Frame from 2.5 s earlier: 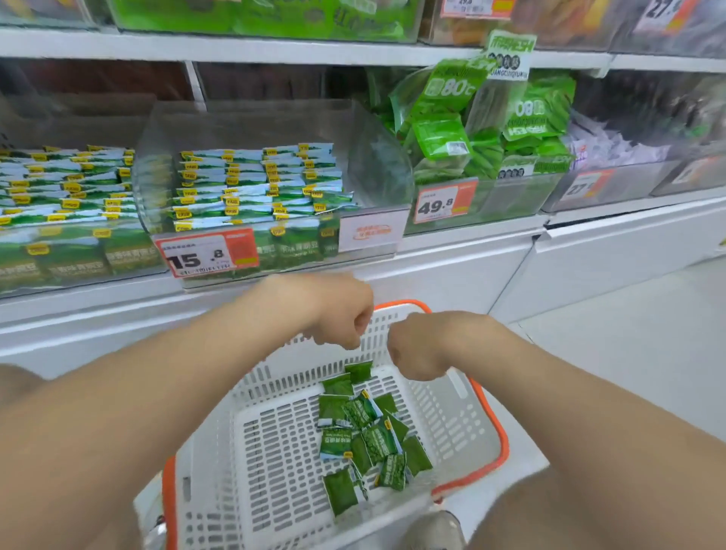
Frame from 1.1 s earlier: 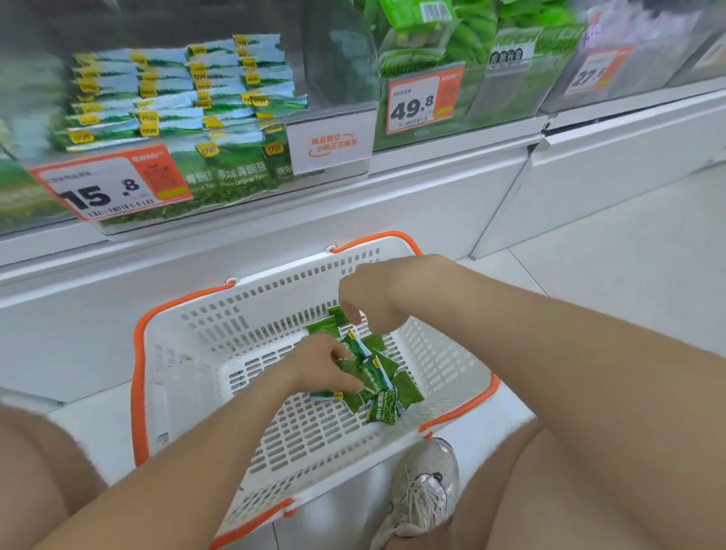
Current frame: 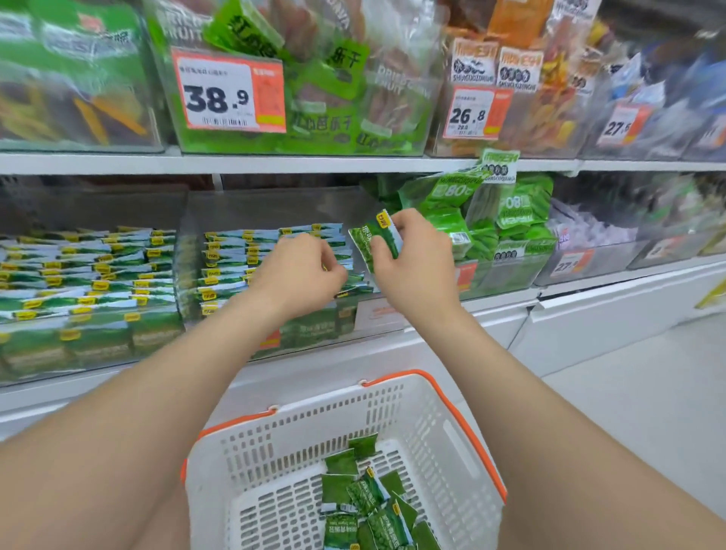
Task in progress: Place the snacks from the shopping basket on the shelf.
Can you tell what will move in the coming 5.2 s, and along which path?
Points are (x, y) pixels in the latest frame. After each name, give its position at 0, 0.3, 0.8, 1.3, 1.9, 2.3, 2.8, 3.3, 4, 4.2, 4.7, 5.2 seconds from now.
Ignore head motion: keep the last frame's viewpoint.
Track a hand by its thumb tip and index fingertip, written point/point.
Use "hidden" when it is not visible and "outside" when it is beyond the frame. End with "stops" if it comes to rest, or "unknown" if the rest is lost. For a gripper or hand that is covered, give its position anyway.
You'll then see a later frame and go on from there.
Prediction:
green pea snack packet: (377, 238) (349, 214) hidden hidden hidden hidden (352, 241) stops
green pea snack packet: (390, 525) hidden hidden hidden hidden hidden hidden hidden (382, 500) (379, 458) (390, 346) (367, 240)
left hand: (340, 269)/(336, 280) (335, 266)/(313, 271) (345, 280)/(322, 254) (345, 282)/(322, 259) (343, 282)/(322, 261) (349, 257)/(349, 254) (374, 437)/(371, 435) (377, 403)/(371, 409) (381, 395)/(377, 402) (385, 384)/(390, 393) (367, 309)/(366, 327) (323, 266)/(322, 276)
right hand: (378, 235)/(387, 230) (363, 226)/(370, 217) (357, 225)/(343, 208) (351, 215)/(343, 208) (358, 221)/(351, 221) (366, 242)/(354, 239) (411, 423)/(411, 436) (393, 518)/(395, 489) (385, 524)/(393, 508) (372, 468)/(375, 453) (385, 328)/(383, 319) (377, 244)/(381, 231)

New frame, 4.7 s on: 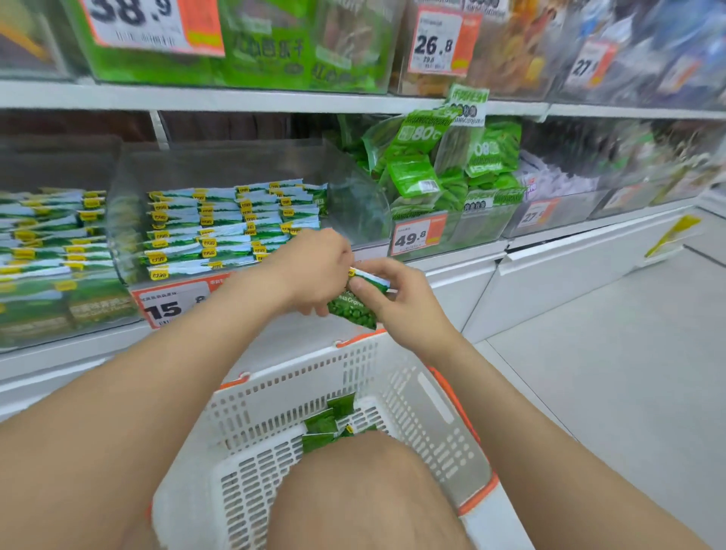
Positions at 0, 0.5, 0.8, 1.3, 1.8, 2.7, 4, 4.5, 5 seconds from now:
green pea snack packet: (360, 298) (331, 187) (315, 185) (309, 185) (304, 185) (318, 199) stops
green pea snack packet: (387, 502) (387, 502) (387, 502) (387, 502) (387, 502) (387, 502) (312, 329) (333, 247) (314, 182)
left hand: (334, 263)/(335, 282) (284, 219)/(284, 231) (302, 236)/(280, 223) (305, 273)/(286, 259) (302, 276)/(282, 260) (327, 430)/(318, 439) (295, 323)/(291, 327) (308, 237)/(298, 235) (283, 241)/(273, 246)
right hand: (354, 281)/(352, 273) (342, 193)/(346, 178) (334, 195)/(331, 178) (326, 186)/(315, 178) (323, 194)/(315, 174) (389, 460)/(397, 469) (318, 326)/(322, 310) (317, 239)/(329, 224) (325, 185)/(326, 171)

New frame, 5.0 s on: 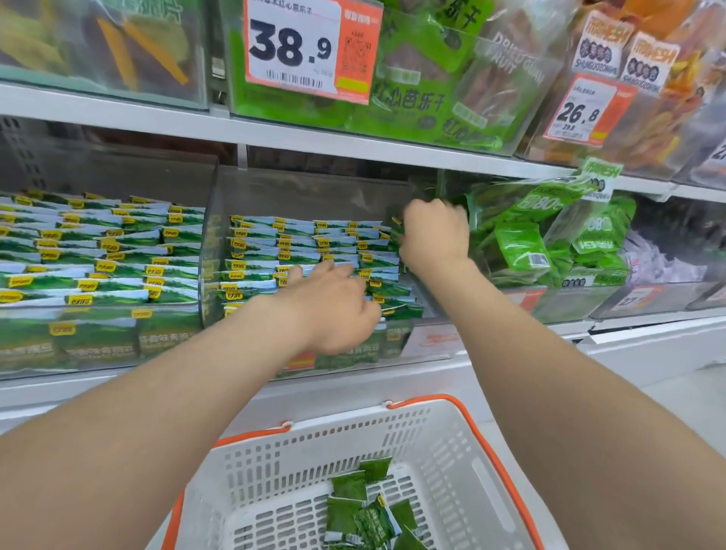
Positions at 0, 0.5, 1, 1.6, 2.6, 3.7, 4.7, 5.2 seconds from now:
green pea snack packet: (398, 230) (386, 235) (393, 240) (401, 251) stops
green pea snack packet: outside outside outside outside (424, 537) (458, 332) (391, 242) (400, 255)
left hand: (369, 298)/(351, 297) (373, 304)/(356, 287) (371, 297)/(353, 296) (432, 477)/(424, 477) (371, 485)/(373, 492) (413, 307)/(406, 319) (370, 297)/(346, 323) (388, 294)/(374, 284)
right hand: (414, 237)/(417, 223) (415, 239)/(398, 227) (419, 250)/(404, 229) (435, 485)/(419, 483) (418, 548)/(417, 533) (449, 330)/(468, 319) (412, 257)/(398, 239) (428, 245)/(405, 240)

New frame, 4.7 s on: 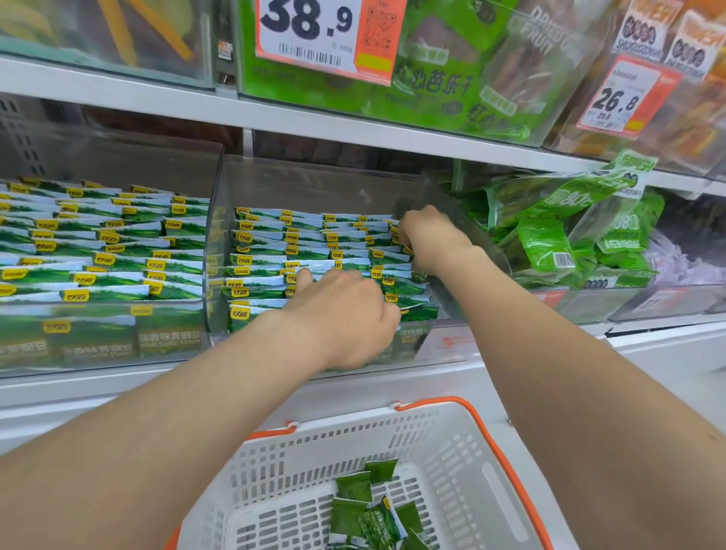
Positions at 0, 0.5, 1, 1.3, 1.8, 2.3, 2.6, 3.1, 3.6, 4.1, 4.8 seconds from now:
green pea snack packet: (402, 237) (411, 251) (411, 251) (411, 251) (411, 251) (411, 251) (411, 251) (411, 251) (411, 251) hidden hidden
green pea snack packet: outside outside outside outside outside outside outside (402, 515) (435, 419) (489, 290) (409, 250)
left hand: (384, 296)/(358, 323) (404, 294)/(388, 283) (416, 457)/(408, 447) (381, 516)/(374, 509) (386, 500)/(381, 510) (377, 508)/(367, 507) (376, 502)/(366, 503) (369, 528)/(395, 472) (424, 417)/(429, 395) (395, 308)/(389, 298) (388, 303)/(368, 317)
right hand: (425, 253)/(411, 235) (445, 242)/(420, 236) (443, 447)/(429, 451) outside outside outside outside (386, 484)/(377, 473) (441, 398)/(437, 379) (466, 293)/(501, 283) (430, 265)/(420, 241)

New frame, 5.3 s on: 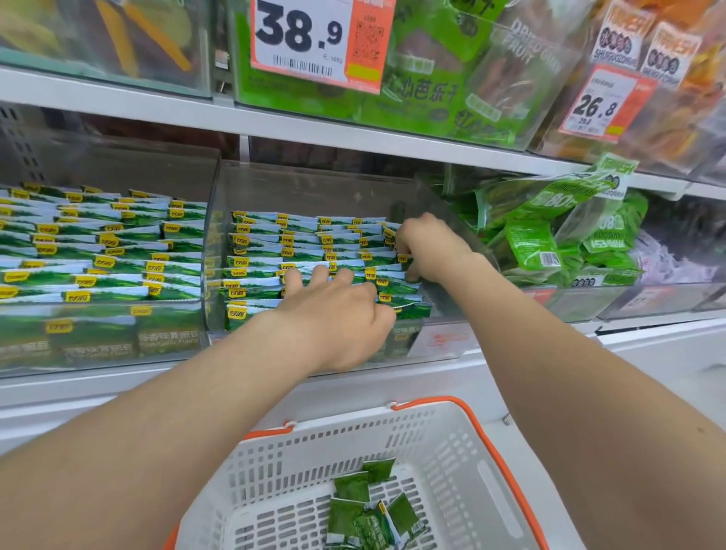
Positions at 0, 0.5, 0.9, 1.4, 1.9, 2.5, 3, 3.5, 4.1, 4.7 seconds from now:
green pea snack packet: (403, 518) (403, 518) (403, 518) (395, 528) (388, 483) (411, 409) (444, 351) (417, 252) (405, 260) (417, 268)
left hand: (377, 303)/(359, 317) (416, 332)/(409, 323) (360, 504)/(357, 506) (355, 497)/(353, 506) (365, 470)/(368, 471) (404, 412)/(408, 386) (416, 368)/(415, 323) (380, 368)/(378, 305) (376, 371)/(371, 319) (422, 348)/(426, 331)
right hand: (414, 274)/(404, 248) (470, 309)/(452, 305) (417, 474)/(408, 482) outside/(401, 507) (395, 470)/(399, 476) (427, 403)/(426, 376) (431, 349)/(435, 327) (443, 263)/(426, 239) (426, 266)/(413, 247) (483, 325)/(459, 319)

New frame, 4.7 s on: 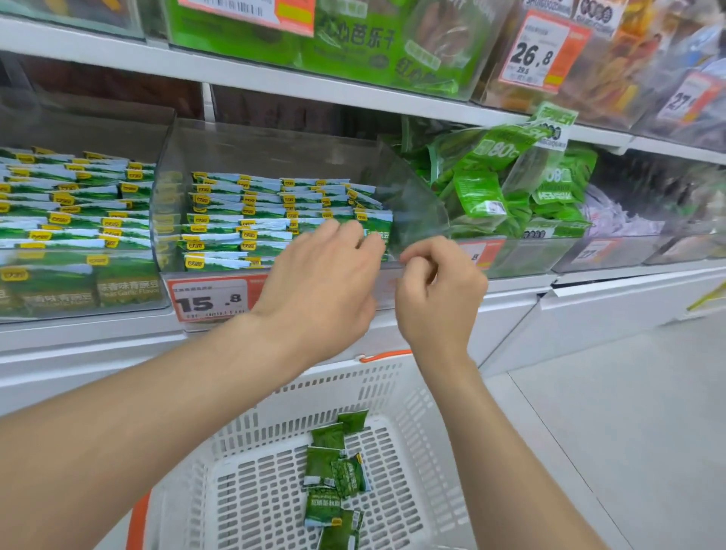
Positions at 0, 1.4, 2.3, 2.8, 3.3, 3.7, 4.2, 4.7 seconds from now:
green pea snack packet: (349, 475) (341, 419) (388, 268) (387, 215) (379, 229) (374, 231) (379, 234) (384, 237)
left hand: (368, 286)/(368, 268) (320, 407)/(322, 404) (385, 282)/(371, 251) (354, 248)/(333, 238) (341, 229)/(349, 231) (318, 231)/(335, 232) (367, 217)/(373, 210) (357, 415)/(357, 409)
right hand: (426, 266)/(404, 261) (329, 435)/(343, 434) (403, 257)/(385, 259) (385, 202)/(399, 203) (396, 230)/(382, 213) (394, 229)/(380, 214) (401, 230)/(391, 229) (381, 437)/(374, 431)

